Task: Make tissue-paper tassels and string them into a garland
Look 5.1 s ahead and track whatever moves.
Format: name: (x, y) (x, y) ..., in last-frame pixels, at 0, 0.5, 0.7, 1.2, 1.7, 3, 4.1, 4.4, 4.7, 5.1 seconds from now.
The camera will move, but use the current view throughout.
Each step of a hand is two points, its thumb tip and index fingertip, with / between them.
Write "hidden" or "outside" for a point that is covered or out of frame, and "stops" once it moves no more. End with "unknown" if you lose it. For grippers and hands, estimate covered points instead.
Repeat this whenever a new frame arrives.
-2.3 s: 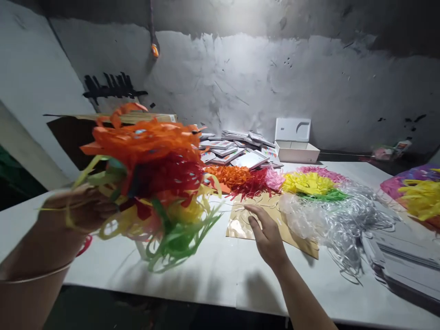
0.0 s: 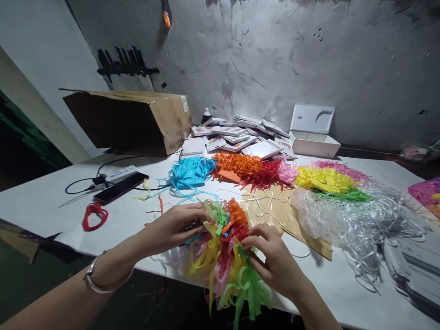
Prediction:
multicolored tissue tassel garland: (225, 249) (227, 252) (236, 248) (226, 269) (233, 265) (243, 261) (252, 250) (250, 257) (250, 259) (253, 261)
left hand: (209, 225)/(214, 229) (206, 228)/(215, 215) (208, 238)/(215, 236) (210, 228)/(209, 238) (219, 246)/(221, 242) (235, 247)/(230, 252) (216, 228)/(219, 229) (221, 241)/(220, 236) (221, 225)/(224, 223) (233, 228)/(238, 228)
right hand: (251, 251)/(243, 248) (254, 244)/(259, 258) (276, 236)/(271, 242) (272, 249)/(269, 262) (290, 239)/(285, 245) (270, 257)/(268, 234) (300, 240)/(294, 236) (300, 249)/(294, 254) (299, 247)/(293, 252) (302, 227)/(297, 233)

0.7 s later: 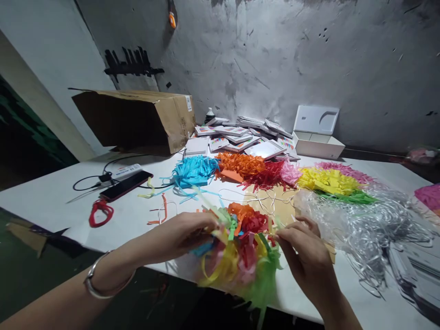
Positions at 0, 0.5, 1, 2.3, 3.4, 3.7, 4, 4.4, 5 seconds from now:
multicolored tissue tassel garland: (239, 247) (229, 268) (236, 264) (246, 260) (255, 250) (253, 257) (254, 258) (256, 260) (252, 252)
left hand: (212, 236)/(219, 235) (213, 227)/(212, 237) (222, 245)/(225, 240) (238, 246)/(234, 251) (219, 227)/(223, 228) (225, 240)/(224, 235) (225, 224)/(228, 222) (237, 227)/(241, 228) (231, 222)/(234, 226)
right hand: (280, 237)/(274, 242) (275, 249)/(272, 263) (293, 240)/(289, 245) (273, 257)/(272, 234) (303, 241)/(297, 237) (304, 250)/(297, 255) (303, 248)/(296, 253) (306, 228)/(301, 234) (308, 235)/(307, 248)

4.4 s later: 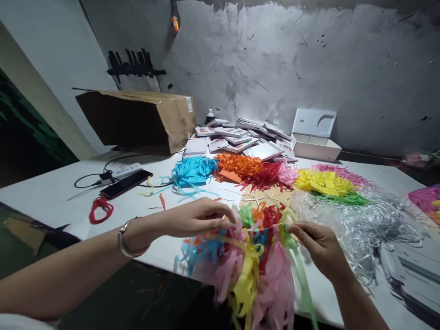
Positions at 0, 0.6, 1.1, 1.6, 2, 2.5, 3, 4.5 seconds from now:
multicolored tissue tassel garland: (249, 257) (245, 249) (241, 229) (242, 220) (239, 229) (243, 245) (234, 254) (247, 254)
left hand: (230, 224)/(235, 226) (225, 221)/(229, 224) (235, 189)/(226, 192) (243, 244)/(248, 225) (230, 268)/(246, 247) (248, 248)/(254, 248) (249, 227)/(246, 232) (259, 252)/(260, 201)
right hand: (298, 227)/(293, 233) (299, 233)/(298, 247) (293, 198)/(293, 208) (250, 245)/(245, 264) (245, 246)/(247, 261) (268, 252)/(270, 272) (310, 245)/(310, 266) (255, 240)/(255, 238)

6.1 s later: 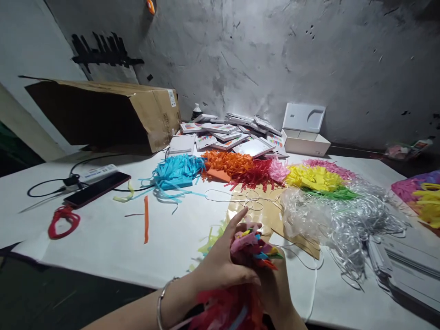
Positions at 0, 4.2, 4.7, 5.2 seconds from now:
multicolored tissue tassel garland: (241, 275) (221, 215) (225, 218) (225, 243)
left hand: (258, 282)/(241, 204) (226, 226)/(240, 210) (236, 215)/(240, 200) (244, 229)/(253, 226)
right hand: (241, 246)/(238, 257) (251, 233)/(247, 242) (254, 254)/(242, 260) (248, 226)/(237, 223)

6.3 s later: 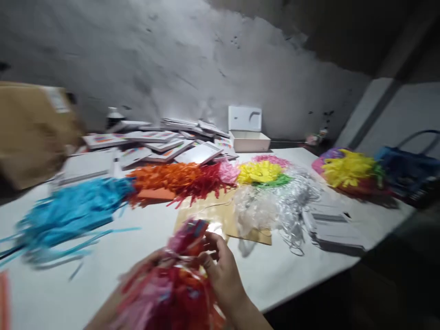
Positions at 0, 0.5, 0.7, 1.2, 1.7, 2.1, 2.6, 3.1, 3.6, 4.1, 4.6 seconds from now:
multicolored tissue tassel garland: (177, 284) (170, 257) stops
flat tassel bunting packaging box: (333, 225) (333, 225) (332, 221) (340, 225) (432, 280) (397, 316) (293, 273) outside outside (294, 326) (289, 323)
right hand: (204, 251)/(204, 240) (312, 230)/(318, 220) (305, 225)/(310, 216) (335, 243)/(323, 235) outside outside/(423, 318) outside/(376, 329) (402, 322)/(409, 243) (329, 294)/(324, 281) (300, 303)/(296, 301) (302, 307)/(292, 294)

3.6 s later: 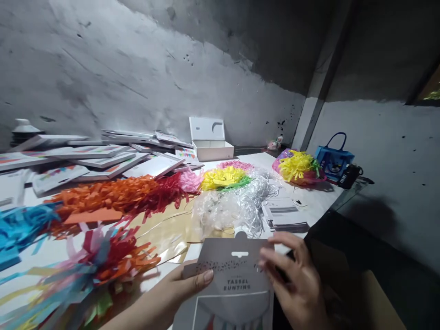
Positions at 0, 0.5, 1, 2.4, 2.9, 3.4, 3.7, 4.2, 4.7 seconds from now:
flat tassel bunting packaging box: (230, 298) (225, 292) (221, 292) (223, 295) (231, 289) (221, 299) (187, 329) (182, 319) (190, 315)
left hand: (219, 274)/(231, 267) (214, 282)/(229, 277) (217, 275)/(233, 271) (223, 280)/(232, 277) (217, 267)/(228, 255) (209, 254)/(219, 244) (191, 284)/(205, 283) (192, 279)/(205, 284) (190, 282)/(205, 278)
right hand: (263, 260)/(255, 250) (240, 276)/(235, 276) (243, 281)/(233, 271) (243, 274)/(237, 279) unknown

